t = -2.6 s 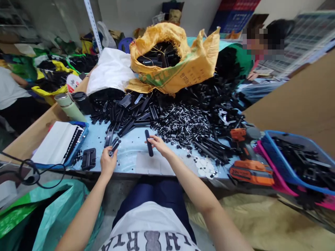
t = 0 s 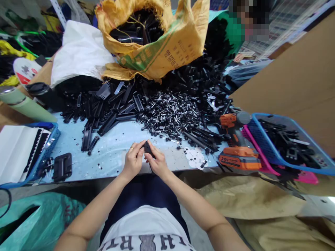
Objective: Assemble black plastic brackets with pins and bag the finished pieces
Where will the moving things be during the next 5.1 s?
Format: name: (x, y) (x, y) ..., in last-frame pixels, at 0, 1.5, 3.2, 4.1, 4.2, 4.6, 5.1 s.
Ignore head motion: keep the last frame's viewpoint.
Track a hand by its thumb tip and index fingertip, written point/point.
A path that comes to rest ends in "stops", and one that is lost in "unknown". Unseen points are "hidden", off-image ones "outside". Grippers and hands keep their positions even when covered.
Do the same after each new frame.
black slotted bracket plate: (149, 150) (142, 158) (142, 158) (143, 159) (142, 160) (143, 160) (156, 204)
short black plastic arm: (142, 149) (135, 169) (135, 169) (134, 168) (135, 168) hidden hidden
long black forked arm: hidden (155, 144) (159, 173) (159, 173) (159, 173) (160, 172) hidden
left hand: (143, 149)/(146, 142) (143, 142)/(139, 138) (145, 129)/(146, 129) (130, 160)/(133, 155) (129, 160)/(133, 156) (148, 170)/(151, 159) (144, 188)/(145, 190)
right hand: (144, 154)/(145, 140) (171, 141)/(170, 131) (172, 147)/(171, 146) (155, 158)/(155, 160) (153, 160)/(154, 161) (157, 169)/(153, 159) (171, 198)/(171, 189)

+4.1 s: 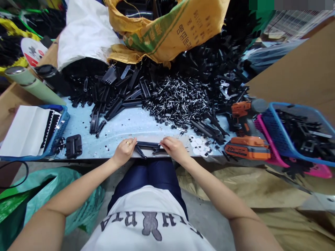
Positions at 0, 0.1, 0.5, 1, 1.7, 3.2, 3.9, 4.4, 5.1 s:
black slotted bracket plate: (148, 145) (148, 145) (149, 146) (160, 183) (140, 124) stops
black slotted bracket plate: hidden hidden hidden hidden hidden (147, 123) (158, 144) (157, 143) (156, 137)
left hand: (136, 144)/(139, 141) (135, 145)/(139, 142) (153, 155)/(156, 145) (150, 167)/(150, 170) (152, 124)/(143, 122) (84, 101)/(85, 97) (141, 139)/(143, 139) (148, 139)/(150, 132) (149, 137)/(152, 132)
right hand: (161, 144)/(160, 146) (159, 145)/(159, 147) (162, 155)/(159, 146) (175, 177)/(175, 171) (197, 111)/(196, 111) (143, 125)/(144, 116) (158, 149)/(156, 140) (154, 137)/(152, 127) (156, 140)/(153, 128)

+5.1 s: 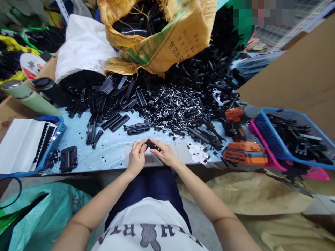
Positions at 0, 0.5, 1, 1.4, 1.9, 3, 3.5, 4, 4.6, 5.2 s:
black slotted bracket plate: (153, 146) (152, 150) (149, 150) (148, 150) (141, 152) (151, 146) (148, 148) (148, 148) (142, 153) (141, 152)
short black plastic arm: (146, 144) (145, 168) (143, 169) (141, 169) hidden (143, 160) (143, 160) (140, 159) (138, 156) hidden
long black forked arm: hidden hidden hidden (175, 140) (164, 158) (166, 150) (166, 150) (162, 153) (171, 159) (171, 159)
left hand: (146, 146)/(149, 141) (147, 151)/(151, 147) (144, 153)/(147, 148) (147, 154)/(150, 146) (160, 162)/(157, 149) (156, 129)/(158, 127) (130, 148)/(133, 146) (130, 149)/(135, 149) (143, 158)/(138, 160) (141, 158)/(138, 161)
right hand: (153, 149)/(150, 137) (209, 113)/(211, 112) unknown

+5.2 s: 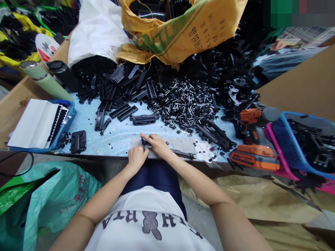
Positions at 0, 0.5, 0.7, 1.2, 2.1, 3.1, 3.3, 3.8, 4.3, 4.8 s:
black slotted bracket plate: (147, 143) (145, 142) (146, 143) (146, 142) (163, 159) (147, 125) (147, 128) stops
black slotted bracket plate: hidden hidden hidden hidden hidden (149, 88) (149, 87) (159, 139) hidden hidden
right hand: (151, 143)/(141, 134) (152, 143)/(142, 135) (152, 144)/(142, 135) (150, 144)/(143, 136) (171, 167)/(180, 161) (148, 91)/(153, 90) (152, 88)/(152, 94) (163, 147)/(163, 139) unknown

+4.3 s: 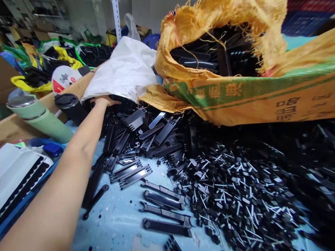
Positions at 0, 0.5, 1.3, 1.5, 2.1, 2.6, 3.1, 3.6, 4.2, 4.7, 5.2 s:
short black plastic arm: hidden hidden (97, 168) (135, 248) outside outside outside hidden hidden hidden outside
left hand: (122, 103)/(109, 93) (116, 136)/(113, 124) (100, 182)/(104, 166) outside/(142, 237) outside outside outside outside outside outside (188, 201)/(187, 195)

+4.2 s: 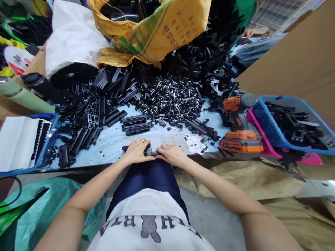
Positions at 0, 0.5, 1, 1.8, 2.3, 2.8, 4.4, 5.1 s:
black slotted bracket plate: (136, 148) (136, 149) (138, 147) (136, 148) (139, 149) (138, 149) (149, 146) (161, 187)
long black forked arm: (155, 153) (163, 149) (160, 149) (160, 149) (161, 149) (161, 150) hidden hidden
left hand: (153, 157)/(150, 144) (152, 154)/(151, 144) (144, 111)/(144, 110) (123, 148)/(123, 150) (140, 152)/(139, 142) (147, 154)/(146, 149) (145, 150)/(144, 142) (140, 195)/(158, 171)
right hand: (156, 156)/(160, 153) (151, 160)/(154, 157) (142, 170)/(142, 172) (147, 146)/(150, 149) (151, 156)/(148, 146) (151, 153)/(148, 145) (158, 150)/(166, 147) (145, 158)/(136, 149)

